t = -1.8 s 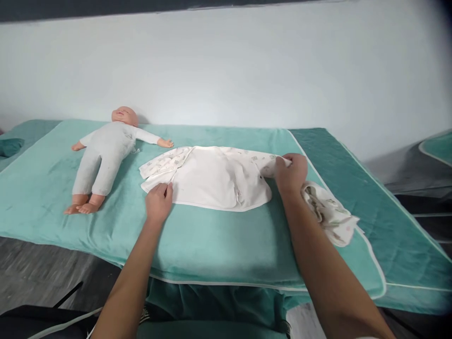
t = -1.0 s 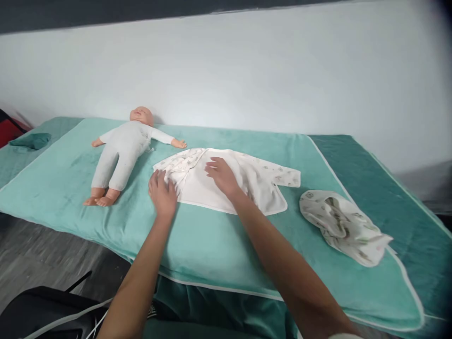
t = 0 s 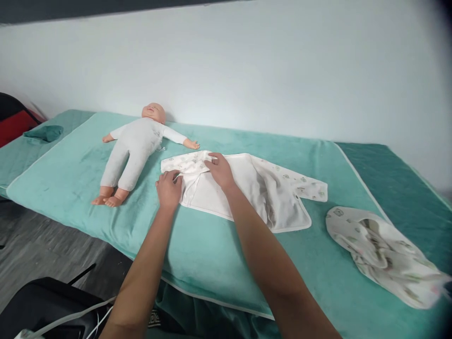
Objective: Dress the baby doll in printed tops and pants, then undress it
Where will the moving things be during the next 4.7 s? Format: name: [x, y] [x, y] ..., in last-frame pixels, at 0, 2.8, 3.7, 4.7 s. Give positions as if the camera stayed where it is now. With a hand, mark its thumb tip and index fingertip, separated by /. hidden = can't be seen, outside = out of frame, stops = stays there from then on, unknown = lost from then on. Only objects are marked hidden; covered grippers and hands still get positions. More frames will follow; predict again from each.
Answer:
baby doll with white cloth body: [138, 141] [138, 141] [141, 146] [241, 181]
white printed baby top: [242, 188] [257, 200] stops
left hand: [180, 176]/[179, 172] [81, 291]/[78, 292] [125, 157]/[132, 154] [228, 188]/[227, 180]

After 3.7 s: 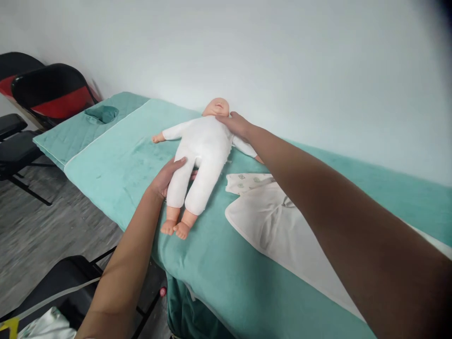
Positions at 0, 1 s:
baby doll with white cloth body: [203, 147] [378, 248]
left hand: [188, 160]/[192, 155] [391, 273]/[354, 240]
right hand: [215, 115]/[222, 116] [382, 186]/[403, 163]

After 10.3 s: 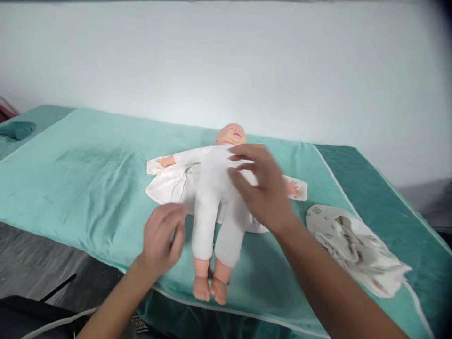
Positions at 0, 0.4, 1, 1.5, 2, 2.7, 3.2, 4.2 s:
baby doll with white cloth body: [220, 181] [220, 188] [224, 188] [222, 189] [222, 191] [225, 185] [214, 176] [218, 179]
white printed baby top: [182, 186] [188, 192] [191, 189] [189, 186] [191, 188] [187, 186] [189, 179] [198, 176]
right hand: [230, 167]/[224, 152] [188, 157]/[189, 156] [196, 153]/[196, 153] [198, 160]/[203, 159] [201, 153]/[197, 150] [254, 164]/[258, 166] [235, 163]/[241, 155] [236, 164]/[239, 158]

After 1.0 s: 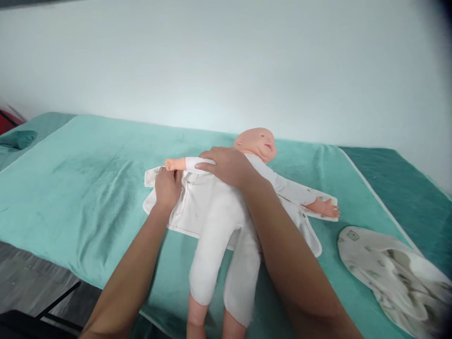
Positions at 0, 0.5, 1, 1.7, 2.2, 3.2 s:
baby doll with white cloth body: [232, 202] [229, 202] [230, 204] [233, 198] [220, 188] [225, 190]
white printed baby top: [192, 205] [190, 204] [192, 202] [192, 197] [193, 191] [202, 186]
left hand: [179, 170]/[180, 174] [170, 164]/[172, 173] [185, 170]/[186, 181] [193, 171]/[196, 173] [200, 154]/[202, 159] [158, 182]/[160, 177]
right hand: [198, 163]/[199, 162] [201, 170]/[207, 168] [205, 162]/[200, 158] [268, 176]/[273, 176] [245, 175]/[252, 163] [246, 176]/[249, 167]

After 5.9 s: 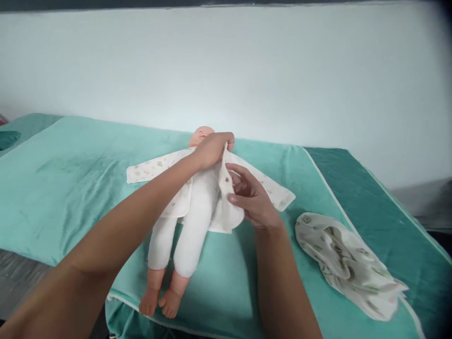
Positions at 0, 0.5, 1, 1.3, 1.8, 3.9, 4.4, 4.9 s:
baby doll with white cloth body: [200, 193] [181, 193] stops
white printed baby top: [225, 193] [195, 192] [184, 189] [182, 189] [191, 188] [196, 174] stops
white printed baby pants: [347, 262] [347, 262] [347, 262] [347, 262] [347, 262] [329, 242] [328, 239] [238, 225]
left hand: [222, 154]/[228, 155] [171, 173]/[174, 171] [168, 182]/[159, 198] [165, 180]/[160, 195] [168, 181]/[172, 180] unknown
right hand: [226, 197]/[223, 167] [209, 188]/[205, 181] [204, 176]/[212, 183] [201, 161]/[203, 171] [221, 183]/[230, 201] [318, 258]/[340, 245] [319, 257]/[337, 241] [252, 226]/[244, 210]

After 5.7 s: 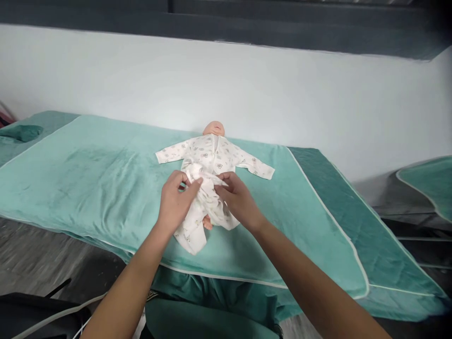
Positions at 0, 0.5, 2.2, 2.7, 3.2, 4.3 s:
white printed baby pants: [203, 202] [208, 207] [209, 203] [202, 202] [206, 199] [217, 201]
left hand: [199, 178]/[192, 188] [210, 180]/[208, 176] [206, 180]/[203, 178] [197, 172]/[195, 172] [215, 172]/[212, 170] [215, 192]/[217, 184]
right hand: [214, 184]/[217, 181] [210, 176]/[209, 173] unknown

